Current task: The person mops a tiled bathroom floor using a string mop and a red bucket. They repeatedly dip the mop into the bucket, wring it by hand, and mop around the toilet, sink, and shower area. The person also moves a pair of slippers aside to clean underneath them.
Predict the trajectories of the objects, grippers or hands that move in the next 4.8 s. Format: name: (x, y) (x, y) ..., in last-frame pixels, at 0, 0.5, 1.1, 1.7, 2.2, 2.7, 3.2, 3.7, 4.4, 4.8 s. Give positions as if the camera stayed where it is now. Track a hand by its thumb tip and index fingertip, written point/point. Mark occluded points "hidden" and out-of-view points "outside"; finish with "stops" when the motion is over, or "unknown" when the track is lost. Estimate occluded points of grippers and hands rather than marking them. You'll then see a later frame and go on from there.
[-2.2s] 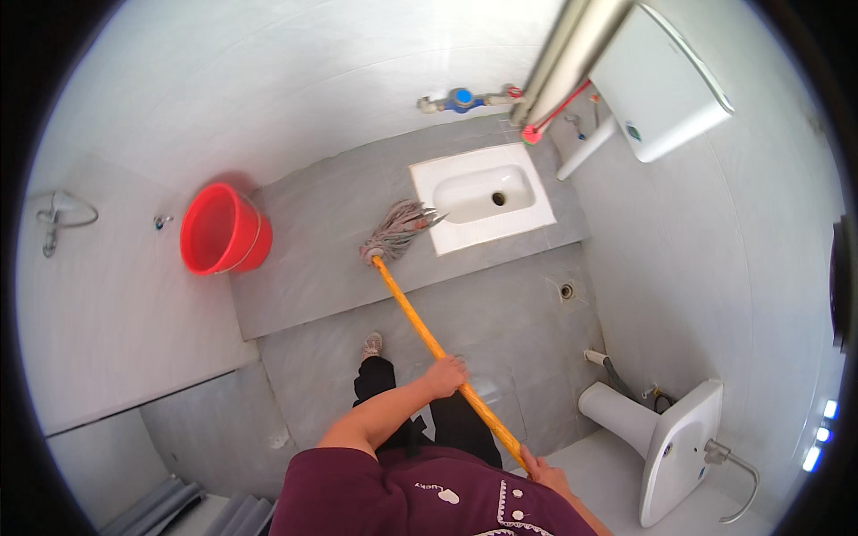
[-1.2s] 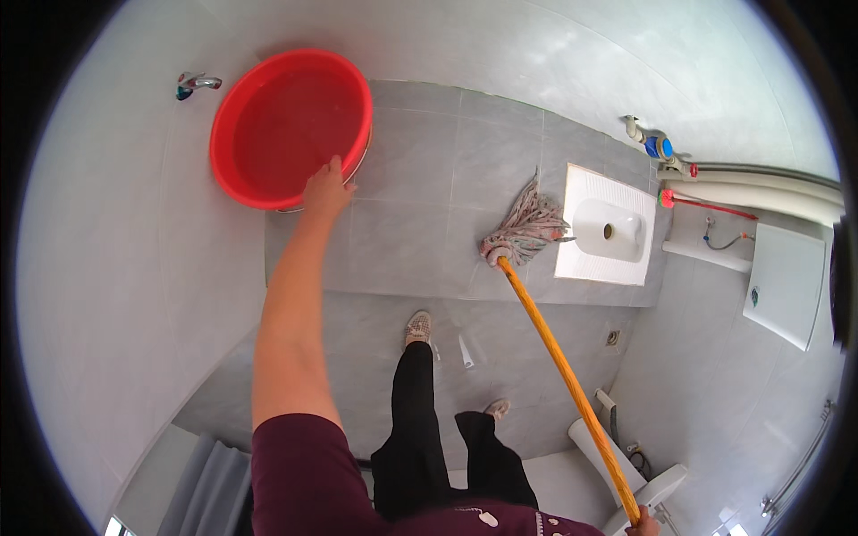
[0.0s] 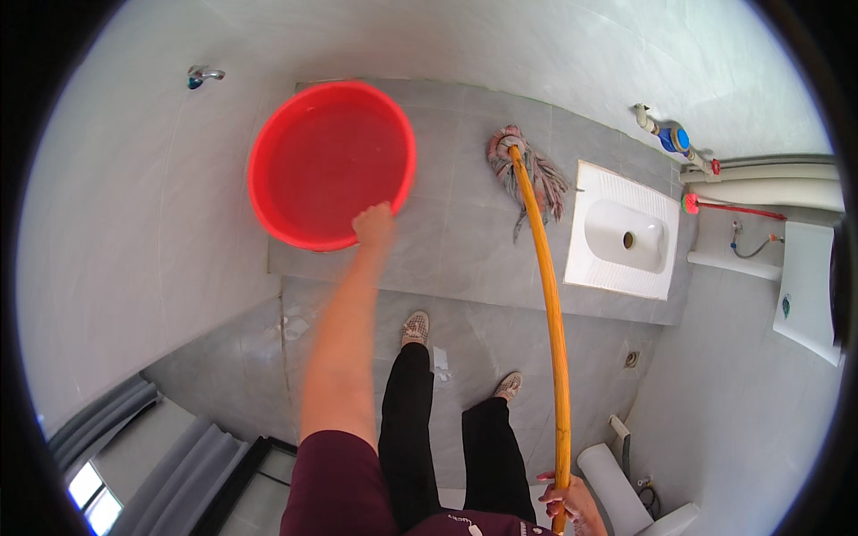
string mop with yellow wooden handle: (551, 301) (583, 332) (591, 372) (557, 406) (499, 444) (438, 457) (408, 453) (401, 406) (320, 384) (290, 376)
red plastic bucket: (332, 166) (414, 233) (436, 261) stops
left hand: (383, 213)/(383, 214) (473, 276)/(472, 274) (545, 316)/(532, 295) (575, 409)/(560, 411) (508, 528)/(491, 524) (461, 482)/(447, 481) (444, 413)/(433, 416) (413, 449)/(404, 445) (351, 447)/(336, 445) (307, 359)/(296, 359)
right hand: (544, 500)/(542, 482) (582, 512)/(577, 485) (598, 533)/(602, 512) outside outside outside outside outside (387, 532)/(397, 526) (351, 521)/(364, 510)

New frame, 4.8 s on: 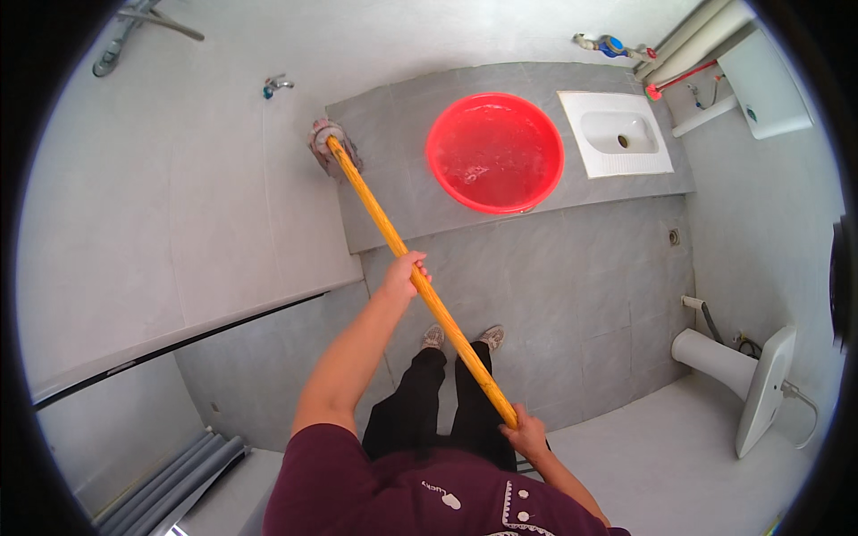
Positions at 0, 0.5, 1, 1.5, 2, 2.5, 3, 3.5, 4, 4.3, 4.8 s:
string mop with yellow wooden handle: (413, 272) (428, 318) (431, 301) (395, 192) (475, 93) (577, 107) (656, 176) (650, 165) (663, 139) (679, 139) (678, 178)
left hand: (424, 253)/(415, 258) (438, 303)/(436, 308) (475, 321)/(458, 322) (416, 196)/(411, 199) (503, 113)/(497, 114) (601, 125)/(590, 125) (665, 199)/(655, 197) (638, 173)/(634, 173) (658, 152)/(655, 153) (677, 149)/(672, 149) (680, 203)/(671, 197)
right hand: (501, 427)/(511, 407) (515, 442)/(511, 414) (517, 400)/(510, 374) (446, 254)/(441, 236) (553, 131)/(540, 123) (608, 147)/(607, 137) (718, 275)/(702, 243) (719, 233)/(693, 207) (711, 199)/(696, 186) (712, 187)/(701, 178) (730, 270)/(711, 238)

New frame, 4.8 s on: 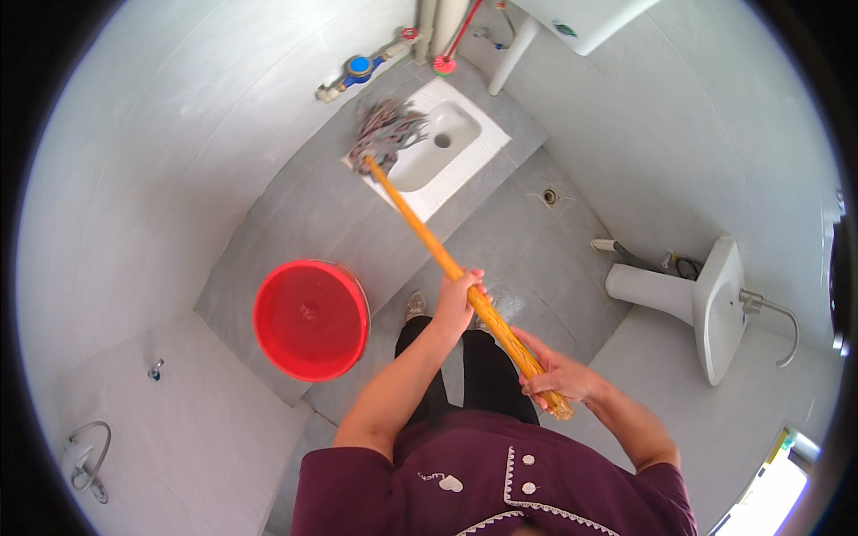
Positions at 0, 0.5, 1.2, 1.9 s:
string mop with yellow wooden handle: (452, 269) (530, 333) (585, 264) (616, 325)
left hand: (477, 277)/(469, 269) (557, 348)/(554, 347) (587, 274)/(570, 265) (362, 417)/(358, 412)
right hand: (529, 389)/(514, 330) (630, 427)/(609, 387) (625, 349)/(618, 315) (685, 418)/(676, 386)

